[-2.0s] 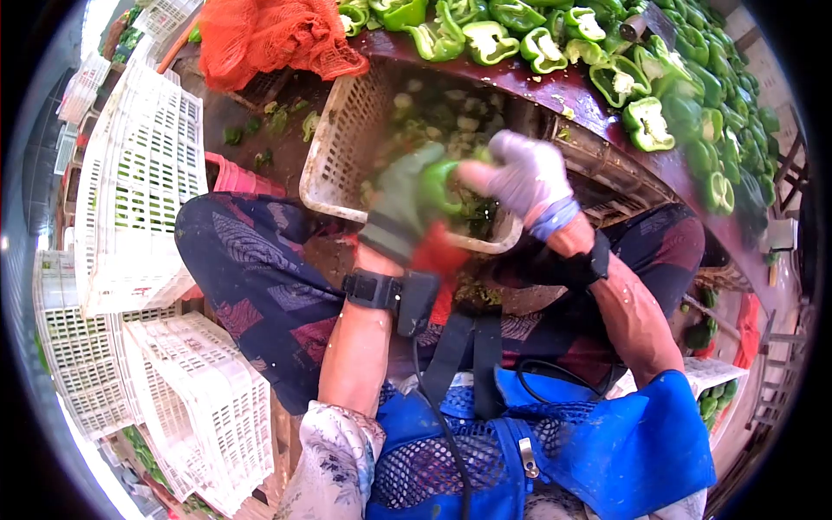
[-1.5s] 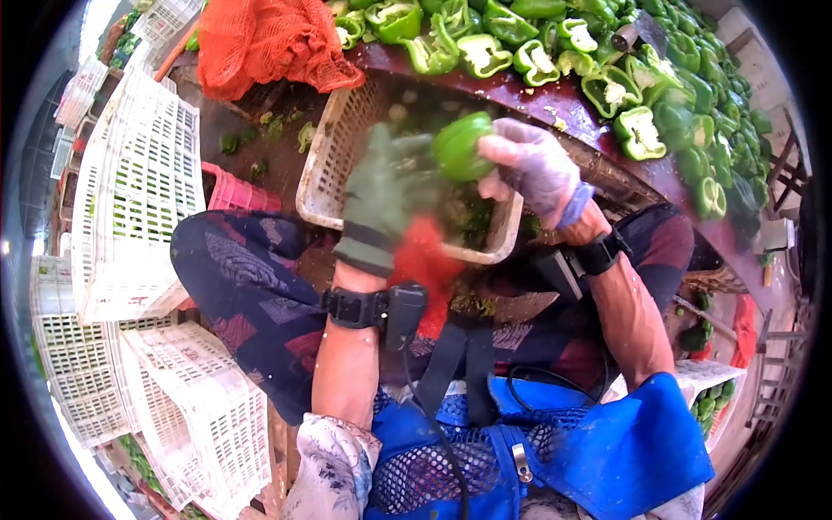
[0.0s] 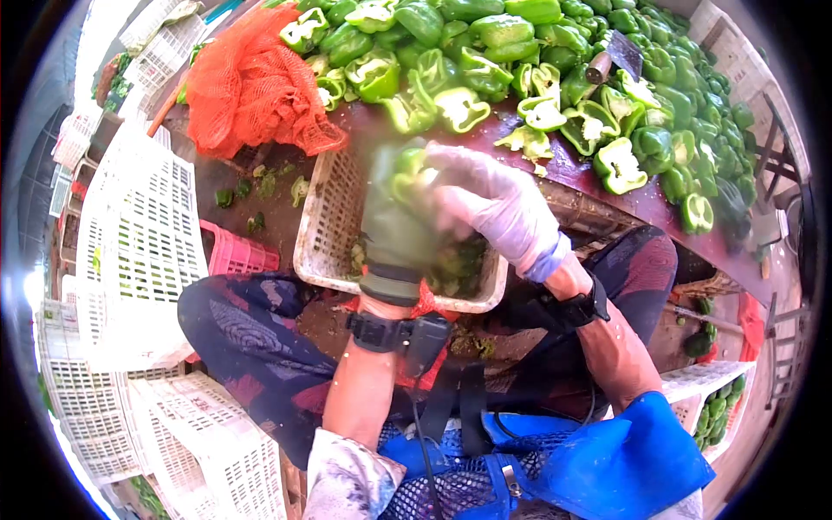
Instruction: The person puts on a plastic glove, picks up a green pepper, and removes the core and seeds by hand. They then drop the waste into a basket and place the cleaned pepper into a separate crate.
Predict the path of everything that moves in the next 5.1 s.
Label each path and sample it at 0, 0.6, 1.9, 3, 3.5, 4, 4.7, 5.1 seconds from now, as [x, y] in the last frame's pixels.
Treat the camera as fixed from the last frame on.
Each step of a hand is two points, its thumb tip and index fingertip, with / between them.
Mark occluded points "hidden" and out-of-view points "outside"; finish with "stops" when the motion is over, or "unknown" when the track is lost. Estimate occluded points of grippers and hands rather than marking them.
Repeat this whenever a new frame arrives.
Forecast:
green pepper half: [413, 175] [408, 259] [407, 259] [370, 247] hidden hidden hidden hidden
green pepper half: [542, 110] [542, 110] [542, 110] [542, 110] [542, 110] [535, 112] [430, 215] [406, 243]
left hand: [422, 173]/[431, 146] [393, 218]/[419, 213] [411, 249]/[407, 230] [350, 215]/[347, 199] [81, 230]/[65, 220] [450, 209]/[448, 193] [451, 214]/[440, 178] [391, 206]/[425, 198]
right hand: [437, 192]/[429, 156] [419, 274]/[399, 233] [404, 283]/[420, 265] [410, 251]/[396, 230] [520, 151]/[526, 141] [537, 130]/[546, 102] [452, 244]/[431, 190] [423, 272]/[403, 225]

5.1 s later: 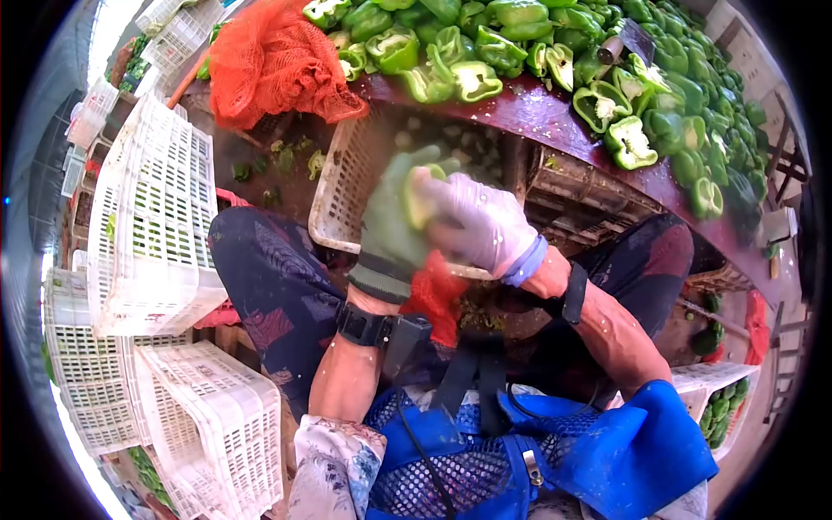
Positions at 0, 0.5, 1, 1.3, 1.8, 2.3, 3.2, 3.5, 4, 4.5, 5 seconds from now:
green pepper half: [421, 196] [442, 220] [443, 230] [438, 236] [407, 205] hidden hidden hidden hidden hidden hidden
green pepper half: [476, 81] [476, 81] [476, 81] [476, 81] [476, 81] [476, 81] [448, 127] [423, 169] [421, 199] [425, 215] [441, 225]
left hand: [408, 161]/[441, 157] [443, 206]/[454, 183] [449, 219]/[458, 189] [453, 229]/[458, 194] [379, 178]/[405, 166] [261, 155]/[248, 131] [423, 88]/[457, 83] [404, 128]/[432, 117] [437, 174]/[439, 155] [441, 184]/[449, 177] [457, 218]/[464, 201]
right hand: [437, 226]/[419, 178] [440, 232]/[439, 206] [434, 241]/[445, 218] [437, 249]/[446, 231] [491, 172]/[489, 127] [469, 202]/[479, 196] [467, 165]/[456, 100] [431, 206]/[432, 152] [427, 226]/[423, 187] [422, 236]/[418, 218] [435, 246]/[440, 227]

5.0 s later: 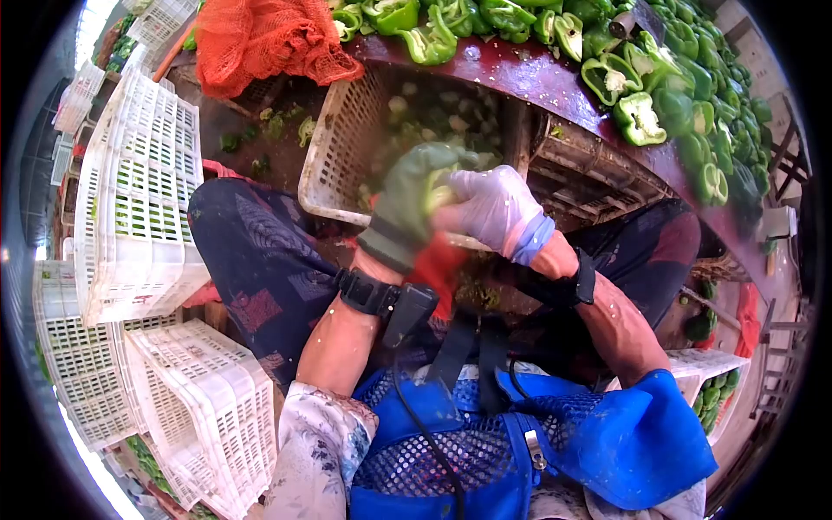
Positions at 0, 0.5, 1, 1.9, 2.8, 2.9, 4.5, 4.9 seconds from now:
green pepper half: [441, 192] [393, 162] [67, 181] hidden hidden hidden hidden hidden
green pepper half: [454, 14] [454, 14] [454, 14] [441, 100] [66, 266] hidden hidden hidden
green pepper half: [430, 44] [430, 44] [430, 44] [430, 44] [430, 44] [430, 44] [354, 104] [154, 143]
left hand: [460, 185]/[468, 166] [376, 115]/[385, 107] [78, 144]/[60, 129] [463, 121]/[432, 51] [57, 188]/[75, 141] [89, 157]/[112, 116] [341, 82]/[388, 79] [125, 150]/[149, 116]
right hand: [435, 215]/[441, 193] [475, 146]/[482, 147] [459, 108]/[471, 102] [448, 108]/[427, 81] [457, 22]/[461, 26] [440, 29]/[450, 31] [397, 97]/[390, 85] [429, 25]/outside

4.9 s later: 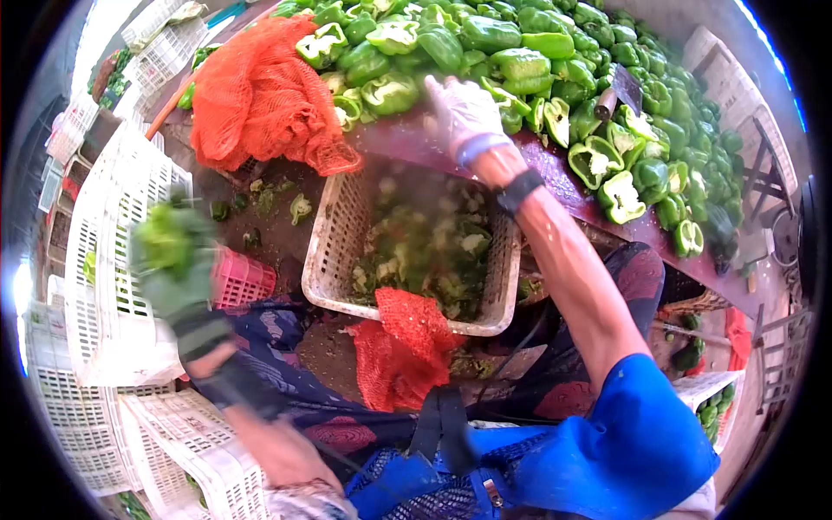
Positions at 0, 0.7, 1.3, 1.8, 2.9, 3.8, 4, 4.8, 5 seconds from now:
green pepper half: [455, 110] [450, 174] [426, 219] [440, 291] [435, 316] [430, 303] [432, 306] [66, 307] hidden
green pepper half: [504, 107] [504, 107] [504, 107] [504, 107] [504, 107] [504, 107] [504, 107] [504, 107] [483, 122]
left hand: [130, 233]/[154, 198] [398, 168]/[434, 170] [387, 196]/[403, 169] [438, 263]/[433, 219] [448, 289]/[446, 259] [406, 275]/[429, 231] [409, 276]/[435, 228] [91, 271]/[68, 245] [62, 237]/[44, 222]
right hand: [431, 121]/[431, 85] [461, 158]/[448, 137] [438, 226]/[442, 179] [425, 298]/[430, 239] [430, 311]/[440, 284] [437, 277]/[434, 269] [432, 304]/[427, 293] [488, 179]/[492, 166] [469, 128]/[455, 112]

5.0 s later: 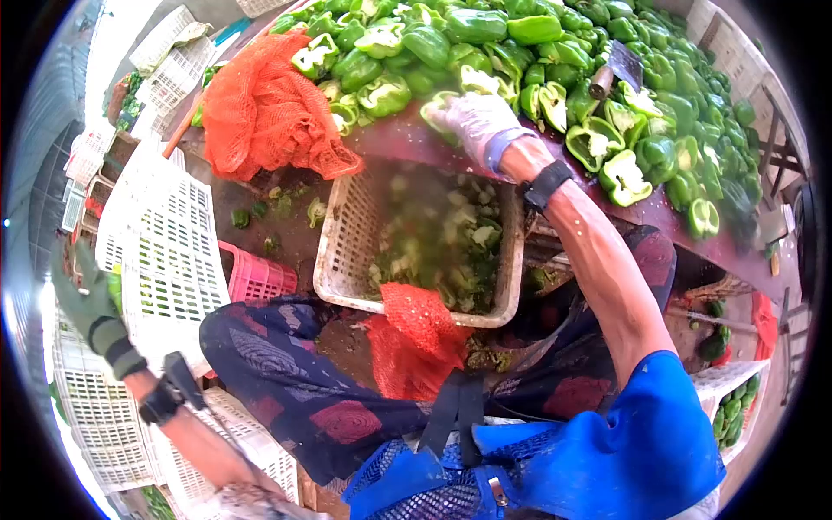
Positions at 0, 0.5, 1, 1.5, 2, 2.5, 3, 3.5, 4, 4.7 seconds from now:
green pepper half: [445, 114] [421, 205] [415, 229] [417, 203] [391, 204] [393, 195] [403, 206] [401, 213] [434, 196] [330, 217]
green pepper piece: hidden hidden hidden hidden hidden hidden hidden [480, 179] [430, 155] hidden
left hand: [89, 250]/[71, 239] [392, 179]/[424, 176] [399, 216]/[420, 210] [416, 201]/[429, 186] [366, 209]/[382, 192] [387, 204]/[402, 187] [414, 205]/[419, 183] [385, 207]/[393, 189] [425, 201]/[432, 187] [347, 215]/[332, 198]
right hand: [458, 121]/[442, 107] [437, 228]/[413, 197] [423, 237]/[410, 215] [433, 199]/[427, 181] [466, 192]/[463, 158] [427, 236]/[439, 184] [439, 224]/[439, 199] [484, 172]/[485, 147] [439, 219]/[448, 215] [482, 177]/[477, 155]

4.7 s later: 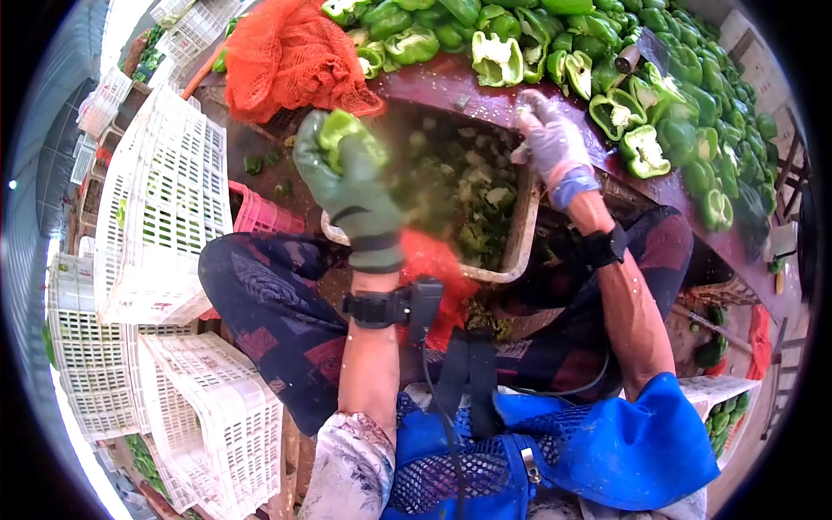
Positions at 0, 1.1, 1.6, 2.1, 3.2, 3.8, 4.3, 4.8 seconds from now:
green pepper piece: hidden hidden [366, 153] [357, 167] [410, 212] [411, 214] [254, 186] hidden
left hand: [366, 139]/[353, 120] [219, 166]/[218, 150] [292, 150]/[294, 136] [322, 149]/[362, 132] [404, 180]/[419, 170] [395, 168]/[408, 152] [275, 163]/[262, 140] [237, 113]/[237, 94]
right hand: [505, 123]/[501, 103] [400, 187]/[403, 186] [385, 181]/[370, 160] [396, 173]/[378, 144] [416, 210]/[419, 195] [423, 229]/[423, 217] [455, 206]/[454, 202] [495, 54]/[499, 20]

